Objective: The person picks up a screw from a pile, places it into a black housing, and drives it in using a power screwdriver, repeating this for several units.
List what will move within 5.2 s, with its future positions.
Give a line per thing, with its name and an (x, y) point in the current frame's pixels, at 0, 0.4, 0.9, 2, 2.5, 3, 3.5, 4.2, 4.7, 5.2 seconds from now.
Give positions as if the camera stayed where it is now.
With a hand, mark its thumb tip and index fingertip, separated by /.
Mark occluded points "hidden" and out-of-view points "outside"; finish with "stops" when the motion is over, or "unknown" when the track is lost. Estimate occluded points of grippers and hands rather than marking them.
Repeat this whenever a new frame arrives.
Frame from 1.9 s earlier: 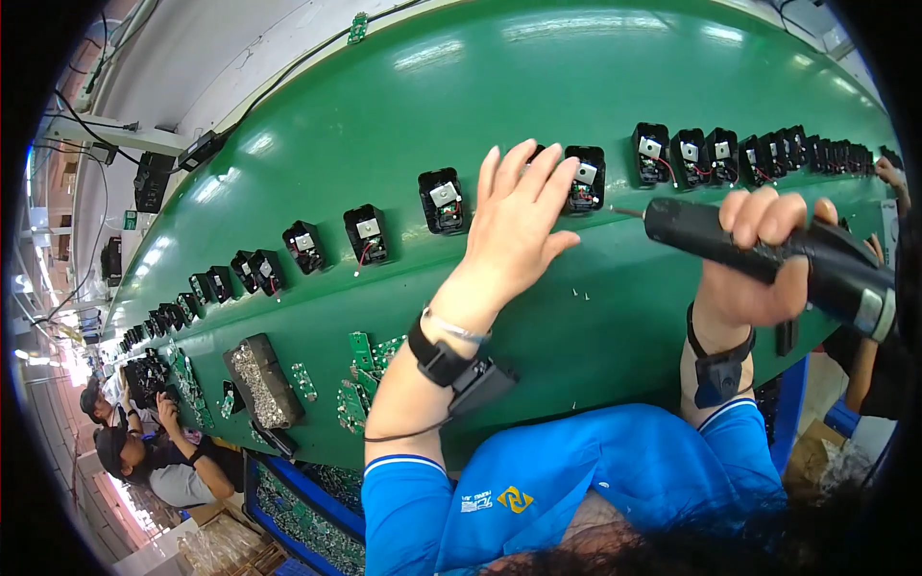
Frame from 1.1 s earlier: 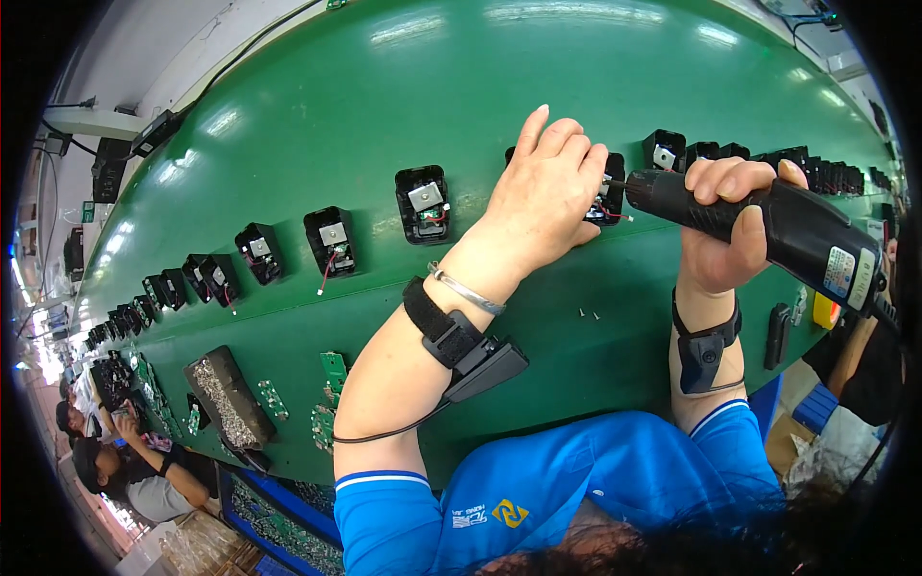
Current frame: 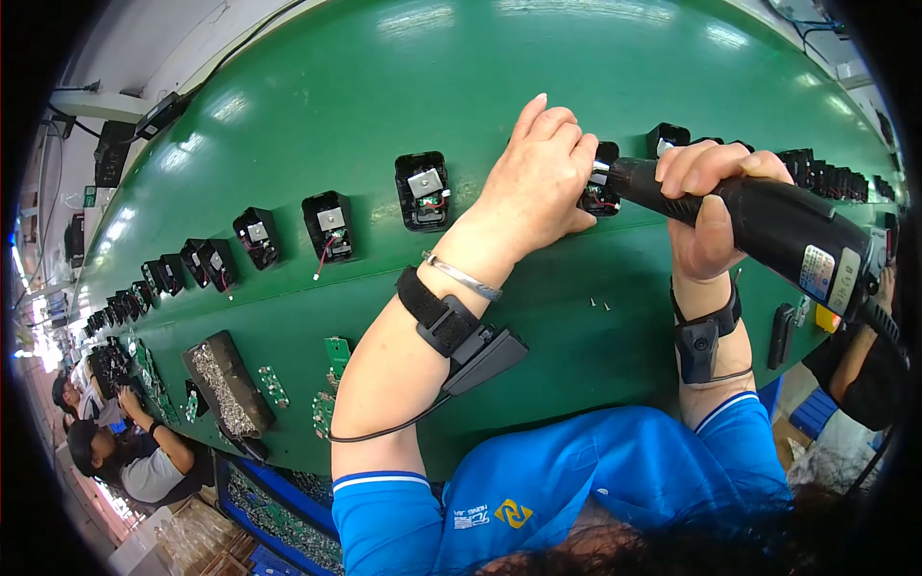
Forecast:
black power screwdriver: (739, 213) (733, 204) (716, 169) (831, 363) (837, 365) (850, 301) (804, 192) (785, 181) (771, 174) (824, 279)
small silver screw: (608, 305) (608, 305) (608, 305) (643, 291) (667, 301) (753, 248) hidden hidden hidden hidden
small silver screw: (594, 301) (594, 301) (594, 301) (594, 301) (594, 301) (594, 301) (594, 301) (594, 301) (594, 301) (653, 291)
left hand: (582, 209)/(592, 150) (579, 205)/(595, 143) (577, 206)/(587, 155) (639, 294)/(634, 284) (660, 293)/(663, 299) (673, 230)/(673, 177) (652, 183)/(667, 121) (649, 187)/(664, 128) (641, 184)/(647, 135) (640, 286)/(656, 256)
right hand: (707, 203)/(754, 159) (661, 177)/(708, 130) (644, 155)/(673, 109) (848, 384)/(871, 313) (854, 395)/(880, 313) (867, 316)/(883, 255) (806, 179)/(824, 141) unknown

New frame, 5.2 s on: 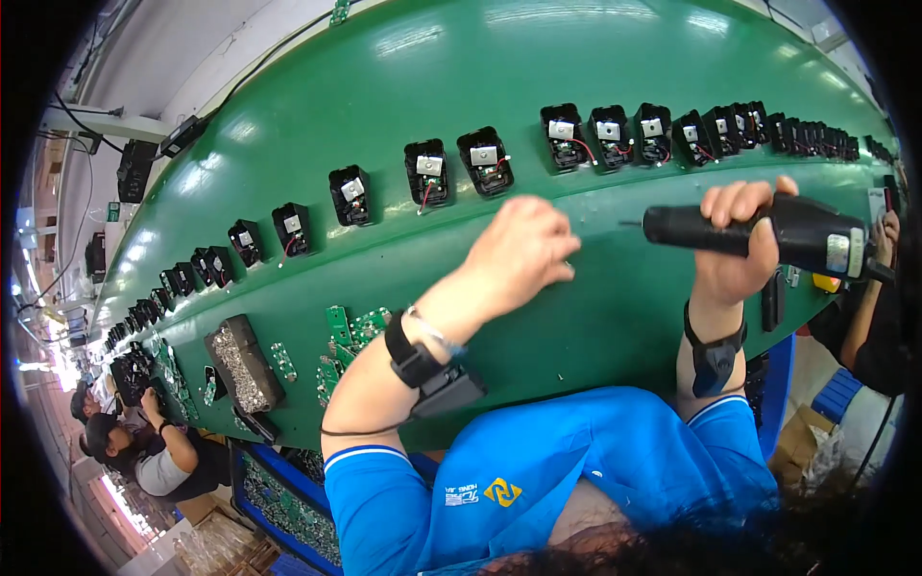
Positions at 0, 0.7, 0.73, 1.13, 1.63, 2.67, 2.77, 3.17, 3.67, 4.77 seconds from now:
black power screwdriver: (756, 235) (798, 267) (797, 265) (801, 267) (804, 229) (729, 166) (722, 161) (693, 144) (676, 133) (800, 254)
small silver screw: (583, 262) (624, 245) (625, 244) (636, 245) (664, 193) hidden hidden hidden hidden hidden
left hand: (564, 266)/(574, 236) (614, 242)/(615, 241) (614, 240)/(616, 240) (622, 237)/(630, 244) (636, 197)/(629, 186) (619, 176)/(610, 114) (616, 177)/(607, 115) (601, 178)/(594, 123) (587, 174)/(582, 123) (608, 343)/(621, 327)
right hand: (768, 231)/(781, 172) (833, 280)/(838, 208) (834, 281)/(841, 207) (833, 284)/(842, 206) (833, 243)/(838, 172) unknown

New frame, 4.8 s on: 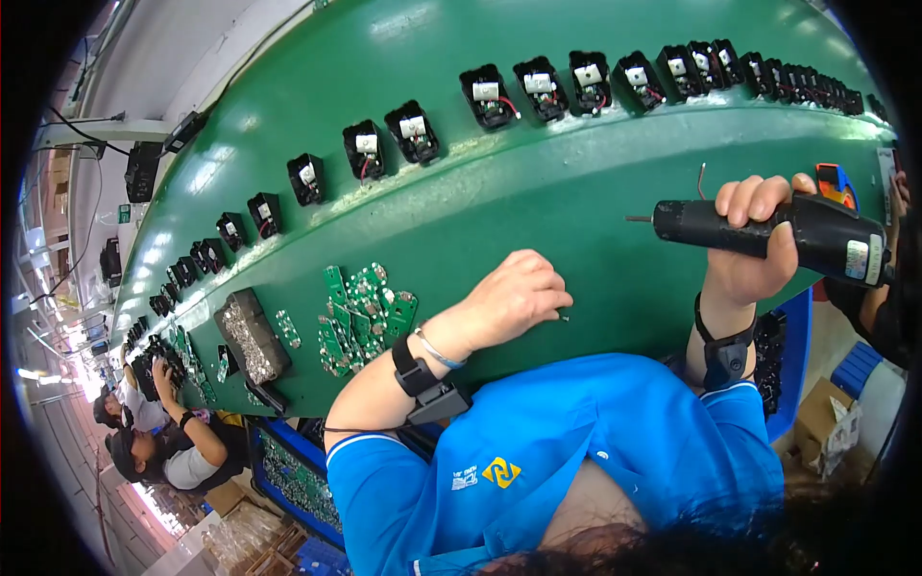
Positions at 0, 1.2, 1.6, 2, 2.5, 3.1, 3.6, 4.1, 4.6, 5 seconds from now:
black power screwdriver: (771, 233) (799, 224) (832, 236) (818, 210) (811, 198) (731, 87) (686, 88) (657, 103) (619, 108) (616, 100)
small silver screw: (565, 318) hidden (628, 240) (642, 200) (650, 203) (600, 76) hidden hidden hidden hidden
left hand: (554, 321)/(566, 305) (594, 313)/(608, 295) (623, 244)/(624, 232) (630, 200)/(639, 197) (642, 198)/(649, 204) (598, 130)/(604, 65) (592, 133)/(595, 75) (574, 140)/(573, 90) (555, 145)/(558, 100) (553, 144)/(555, 98)
right hand: (786, 234)/(799, 171) (818, 226)/(827, 165) (871, 260)/(878, 196) (855, 230)/(854, 150) (843, 216)/(840, 134) (730, 85)/(743, 35) (677, 80)/(695, 34) (641, 91)/(672, 48) (602, 105)/(620, 70) (590, 89)/(613, 51)

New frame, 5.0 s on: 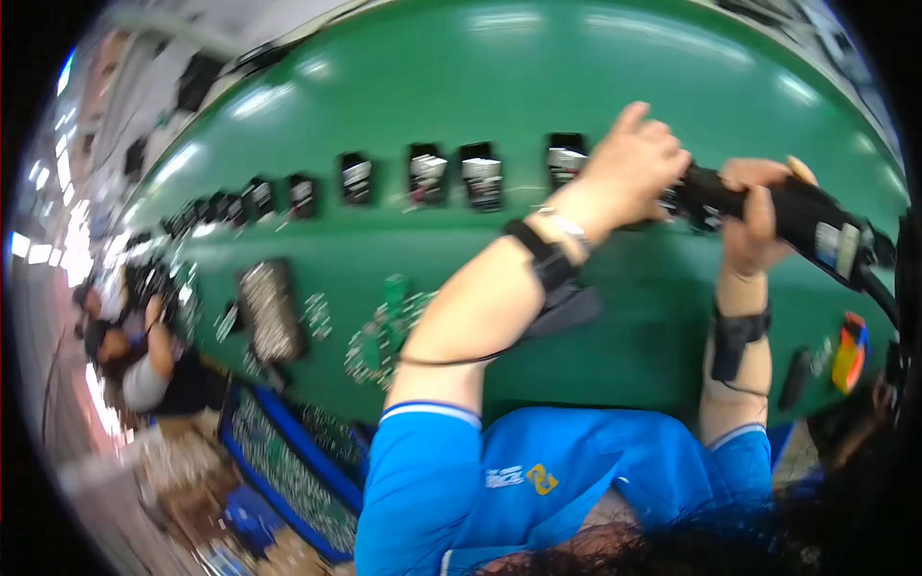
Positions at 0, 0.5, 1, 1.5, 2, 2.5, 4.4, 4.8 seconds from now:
black power screwdriver: (775, 212) (806, 315) (794, 389) (800, 390) (808, 398) (813, 444) (841, 381) (865, 414)
handful of silver screws: hidden hidden hidden (225, 260) (212, 286) (582, 252) (667, 340) (667, 340)
left hand: (660, 211)/(684, 162) (450, 180)/(417, 154) (252, 268)/(241, 251) (237, 246)/(239, 254) (194, 261)/(205, 268) (605, 239)/(586, 250) (583, 299)/(596, 287) (685, 297)/(690, 296)
right hand: (755, 185)/(791, 155) (831, 330)/(849, 299) (796, 385)/(843, 337) (816, 396)/(853, 360) (827, 404)/(861, 375) (821, 445)/(865, 413) (842, 377)/(872, 333) unknown

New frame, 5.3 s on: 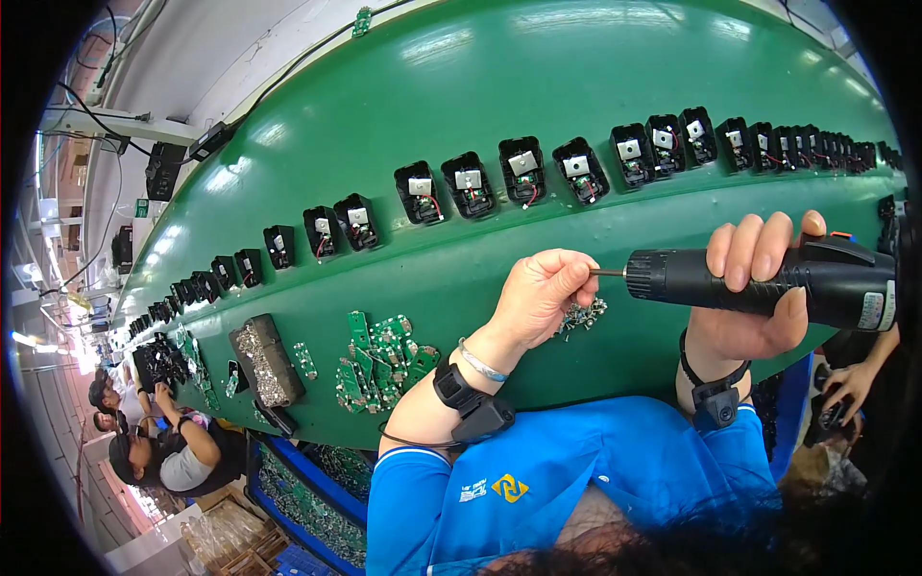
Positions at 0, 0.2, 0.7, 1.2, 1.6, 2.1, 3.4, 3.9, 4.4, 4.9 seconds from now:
black power screwdriver: (761, 282) (760, 283) (751, 211) (689, 164) (685, 164) (669, 161) (788, 259) (807, 268) hidden hidden
small silver screw: (594, 272) (597, 273) (587, 178) hidden hidden hidden hidden hidden hidden hidden
small silver screw: hidden hidden hidden hidden hidden hidden (593, 290) (634, 261) (650, 258) (654, 258)
left hand: (579, 264)/(591, 268) (586, 266)/(597, 274) (572, 214)/(559, 152) (589, 211)/(572, 141) (592, 213)/(574, 145) (589, 212)/(573, 146) (585, 293)/(588, 283) (627, 265)/(630, 225) (639, 266)/(650, 214) (640, 264)/(668, 217)
right hand: (805, 305)/(816, 199) (802, 310)/(815, 202) (774, 224)/(791, 144) (683, 162)/(717, 97) (684, 166)/(704, 97) (646, 169)/(678, 110) (788, 270)/(809, 206) (850, 303)/(854, 205) unknown

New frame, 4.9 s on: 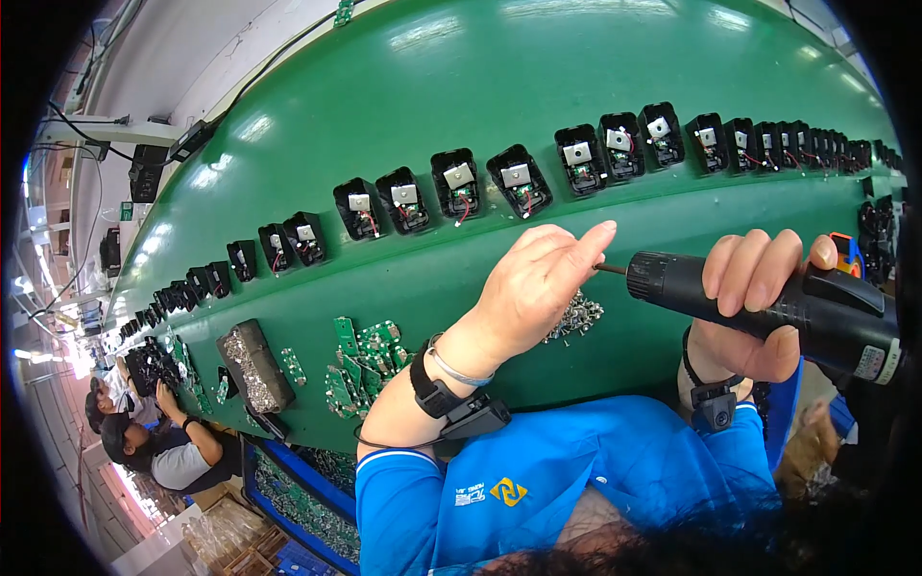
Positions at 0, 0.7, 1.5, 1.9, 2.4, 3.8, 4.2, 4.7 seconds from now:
black power screwdriver: hidden (729, 181) (669, 173) (632, 177) (665, 177) (789, 275) (791, 283) (748, 187)
small silver screw: (595, 265) (571, 156) hidden hidden hidden hidden hidden hidden
small silver screw: hidden hidden hidden hidden hidden (625, 250) (634, 245) (603, 160)
left hand: (583, 268)/(608, 224) (582, 205)/(574, 130) (571, 200)/(561, 139) (561, 203)/(554, 144) (556, 199)/(548, 141) (608, 238)/(626, 248) (622, 230)/(634, 248) (599, 195)/(590, 119)

